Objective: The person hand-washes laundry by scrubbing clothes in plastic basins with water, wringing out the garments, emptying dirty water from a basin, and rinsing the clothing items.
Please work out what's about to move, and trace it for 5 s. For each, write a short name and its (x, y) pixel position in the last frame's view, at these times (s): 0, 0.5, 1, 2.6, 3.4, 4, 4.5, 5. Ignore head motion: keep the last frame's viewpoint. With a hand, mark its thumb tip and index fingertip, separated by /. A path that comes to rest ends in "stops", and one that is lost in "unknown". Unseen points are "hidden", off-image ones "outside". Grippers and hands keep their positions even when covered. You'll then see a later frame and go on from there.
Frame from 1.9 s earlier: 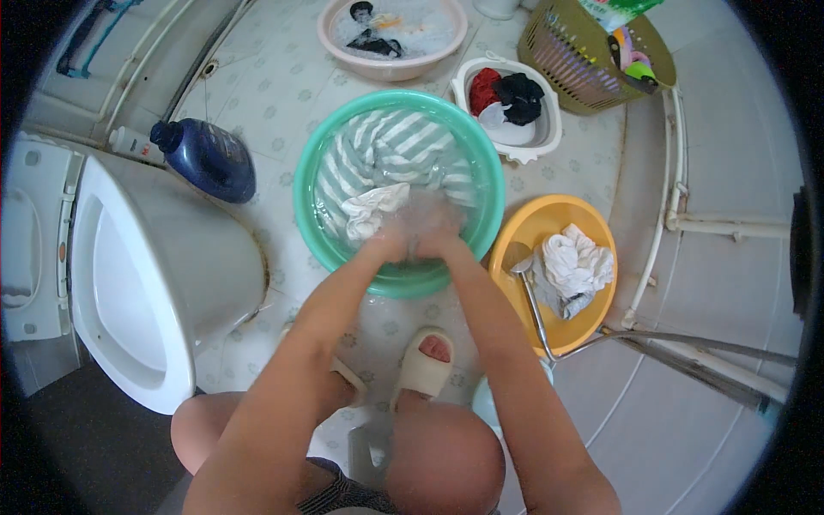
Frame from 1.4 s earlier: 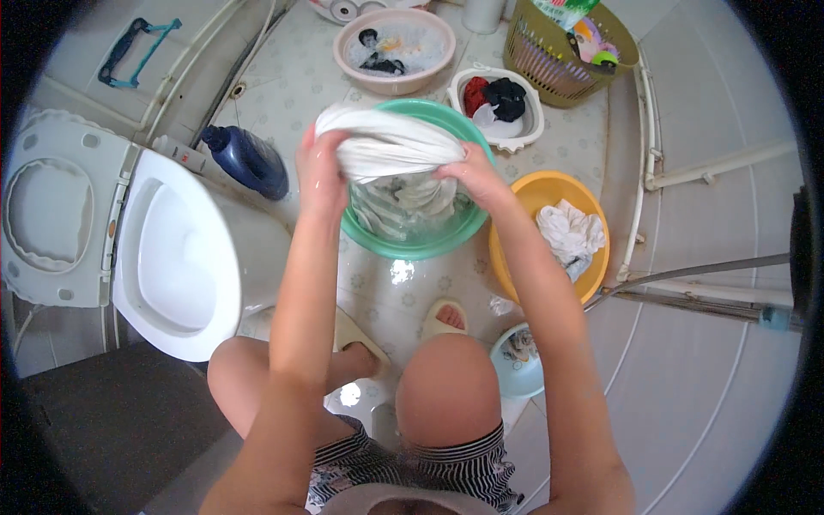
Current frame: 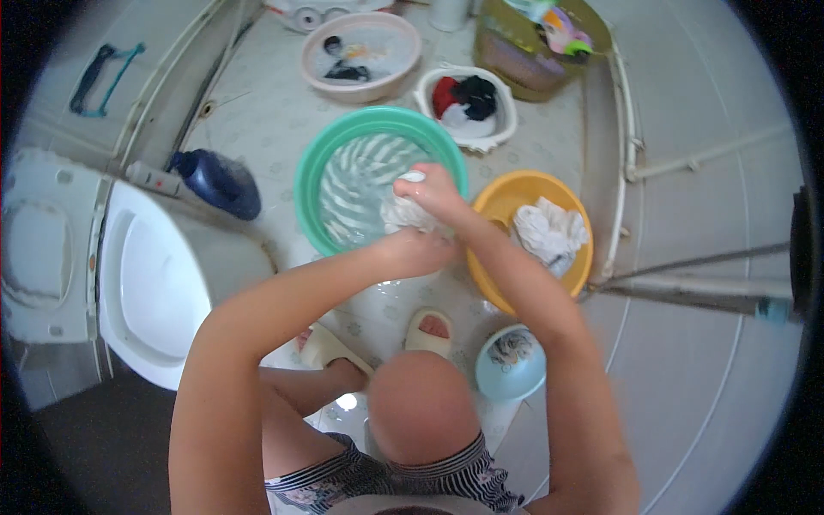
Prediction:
green and white striped garment: (360, 183) (360, 183) (377, 177) (379, 193) (375, 178) (370, 197) (378, 195) (347, 149)
off-white garment: (409, 210) (533, 211) (517, 222) stops
left hand: (424, 257)/(436, 250) (382, 250)/(404, 230) (362, 224)/(352, 187) (381, 198)/(361, 170) (416, 218)/(408, 198) (384, 210)/(377, 180) (389, 206)/(379, 167) (366, 128)/(347, 103)
right hand: (401, 192)/(409, 183) (574, 194)/(567, 193) (406, 209)/(412, 176) (389, 199)/(408, 178) (418, 170)/(395, 165) (404, 195)/(413, 162) (413, 171)/(418, 153) (335, 128)/(345, 74)

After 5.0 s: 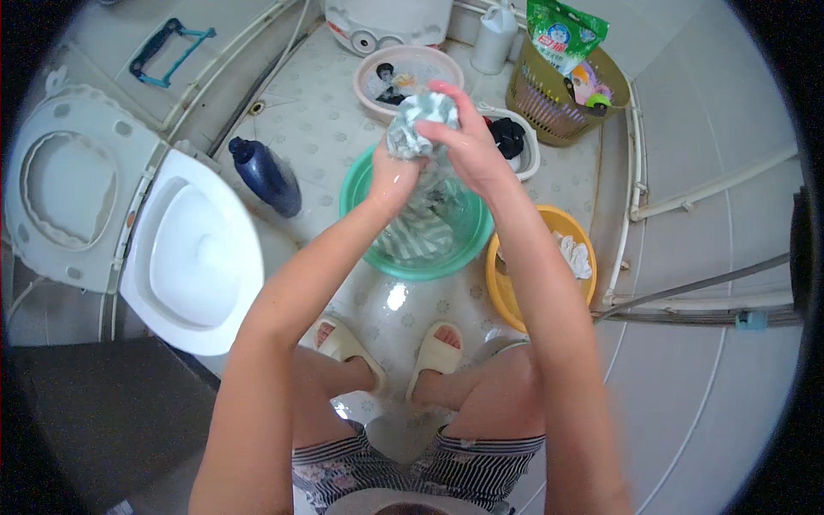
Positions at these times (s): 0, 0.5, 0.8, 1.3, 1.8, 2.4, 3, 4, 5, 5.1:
green and white striped garment: (422, 161) (419, 190) (441, 161) (453, 144) (532, 229) (526, 206) (518, 220) (522, 215) (512, 182) (516, 186)
left hand: (432, 149)/(417, 125) (419, 195)/(404, 160) (434, 228)/(379, 173) (448, 172)/(434, 161) (515, 230)/(533, 186) (519, 233)/(509, 192) (516, 226)/(535, 187) (517, 198)/(517, 171) (496, 163)/(490, 140) (507, 172)/(508, 148)
right hand: (418, 143)/(425, 102) (386, 209)/(398, 178) (425, 166)/(432, 161) (424, 198)/(431, 155) (473, 188)/(468, 187) (530, 189)/(525, 183) (474, 182)/(475, 173) (463, 220)/(479, 189) (455, 232)/(463, 188) (454, 211)/(467, 183)

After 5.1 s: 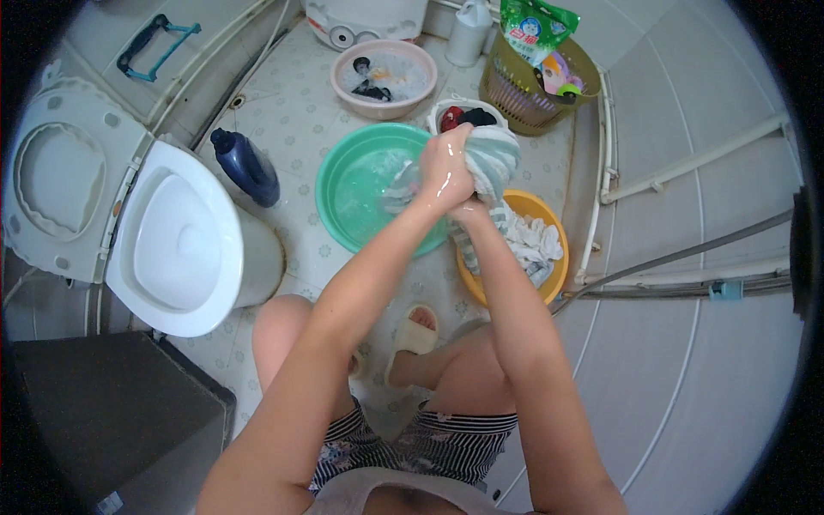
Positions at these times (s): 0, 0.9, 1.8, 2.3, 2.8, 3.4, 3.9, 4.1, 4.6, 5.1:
green plastic basin: (382, 191) (382, 191) (382, 191) (390, 192) (389, 192) (367, 174) (383, 198) (391, 198) (386, 183) (394, 154)
green and white striped garment: (479, 165) (470, 147) (560, 210) (527, 246) (517, 245) stops
left hand: (470, 153)/(471, 130) (424, 125)/(449, 129) (448, 148)/(442, 151) (399, 248)/(388, 237) (342, 239)/(308, 220) (333, 222)/(314, 223) (337, 225)/(308, 209) (339, 219)/(317, 203) (329, 187)/(332, 194) (356, 215)/(360, 218)
right hand: (423, 193)/(437, 168) (457, 119)/(443, 126) (586, 167)/(605, 159) (465, 226)/(479, 216) (431, 235)/(432, 234) (401, 179)/(407, 180) (425, 244)/(426, 244) (434, 240)/(438, 239) (405, 128)/(406, 139) (343, 131)/(362, 142)

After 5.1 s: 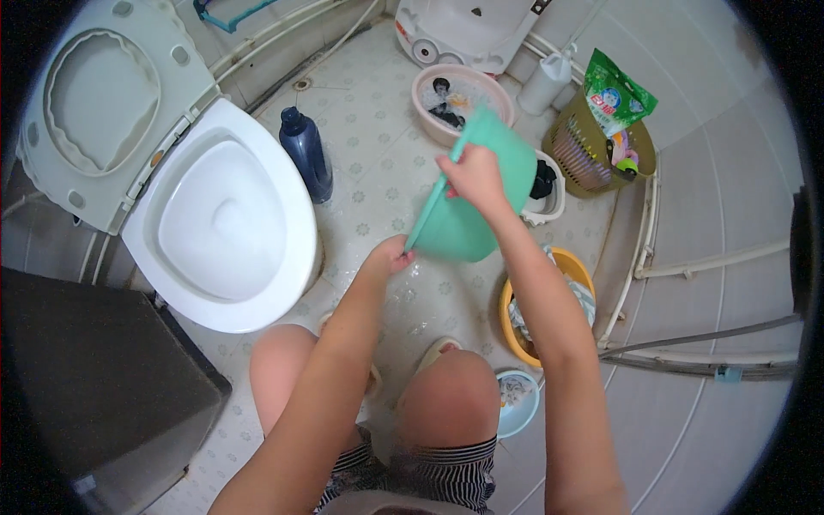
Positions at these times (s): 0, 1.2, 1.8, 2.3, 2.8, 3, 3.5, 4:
green plastic basin: (472, 191) (435, 213) (446, 206) stops
green and white striped garment: (573, 303) (573, 303) (573, 303) (573, 303) (573, 303) (573, 303) (552, 312) (529, 295)
chrome shower head: hidden (543, 345) (532, 340) (545, 346) (568, 346) (574, 309) (567, 268) (586, 287)
left hand: (408, 238)/(411, 242) (386, 232)/(377, 228) (481, 299)/(490, 282) (493, 316)/(500, 302) (497, 320)/(500, 305) (541, 344)/(536, 340) (531, 311)/(533, 304) (558, 328)/(553, 323)
right hand: (440, 157)/(453, 173) (548, 334)/(547, 334) (524, 340)/(528, 337) (532, 360)/(539, 360) (544, 406)/(555, 400) (536, 371)/(546, 365) (558, 293)/(569, 293) (521, 329)/(523, 334)

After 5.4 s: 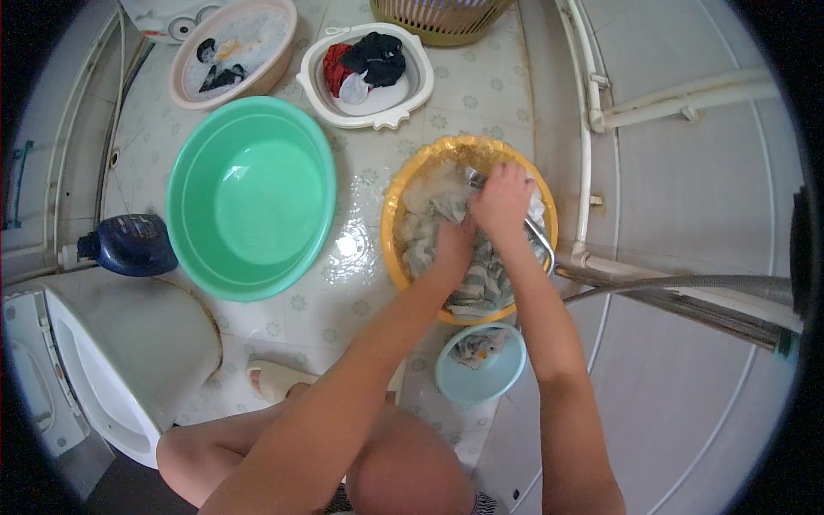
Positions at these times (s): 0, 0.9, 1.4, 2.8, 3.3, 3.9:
green and white striped garment: (448, 257) (479, 294) stops
off-white garment: (448, 209) (484, 274) (455, 211) (453, 242) (450, 211) (518, 209)
chrome shower head: (467, 175) (467, 194) stops
left hand: (463, 234)/(469, 211) (450, 259)/(465, 227) (438, 214)/(442, 193) (434, 216)/(446, 188) (436, 200)/(439, 186) (455, 186)/(465, 160)
right hand: (484, 186)/(492, 173) (497, 262)/(501, 246) (450, 234)/(467, 206) (474, 238)/(481, 211) (445, 226)/(452, 219) (535, 244)/(548, 220)

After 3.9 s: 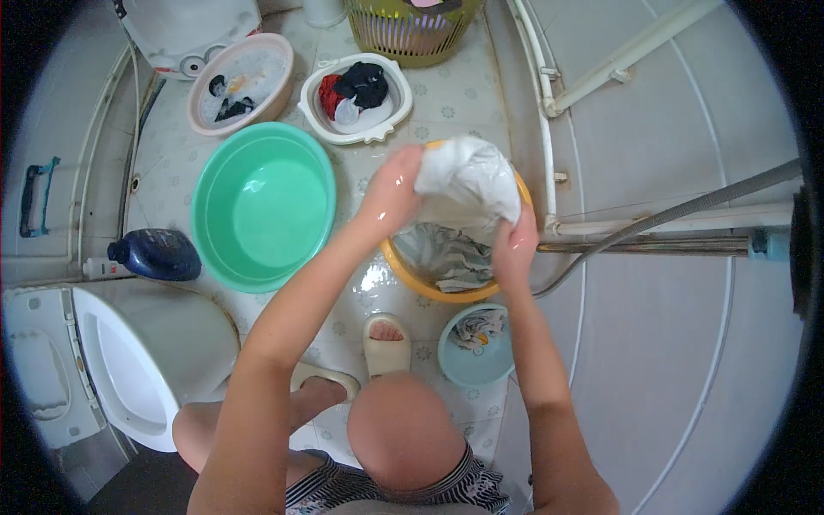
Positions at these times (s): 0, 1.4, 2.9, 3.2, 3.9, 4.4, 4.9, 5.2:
off-white garment: (467, 180) (411, 136) (328, 184) (277, 200) stops
white garment: (481, 182) (481, 182) (481, 182) (479, 176) (491, 179) (471, 178) (457, 194) (460, 190)
left hand: (422, 176)/(428, 154) (350, 138)/(362, 132) (337, 248)/(353, 229) (330, 250)/(319, 208) (407, 241)/(398, 199) (418, 208)/(408, 182) (421, 218)/(418, 200) (423, 204)/(423, 199)
right hand: (501, 219)/(510, 197) (460, 141)/(450, 120) (393, 162)/(394, 149) (487, 192)/(501, 183) (533, 146)/(538, 156) (537, 155)/(544, 139) (429, 221)/(426, 194) (433, 204)/(434, 181)

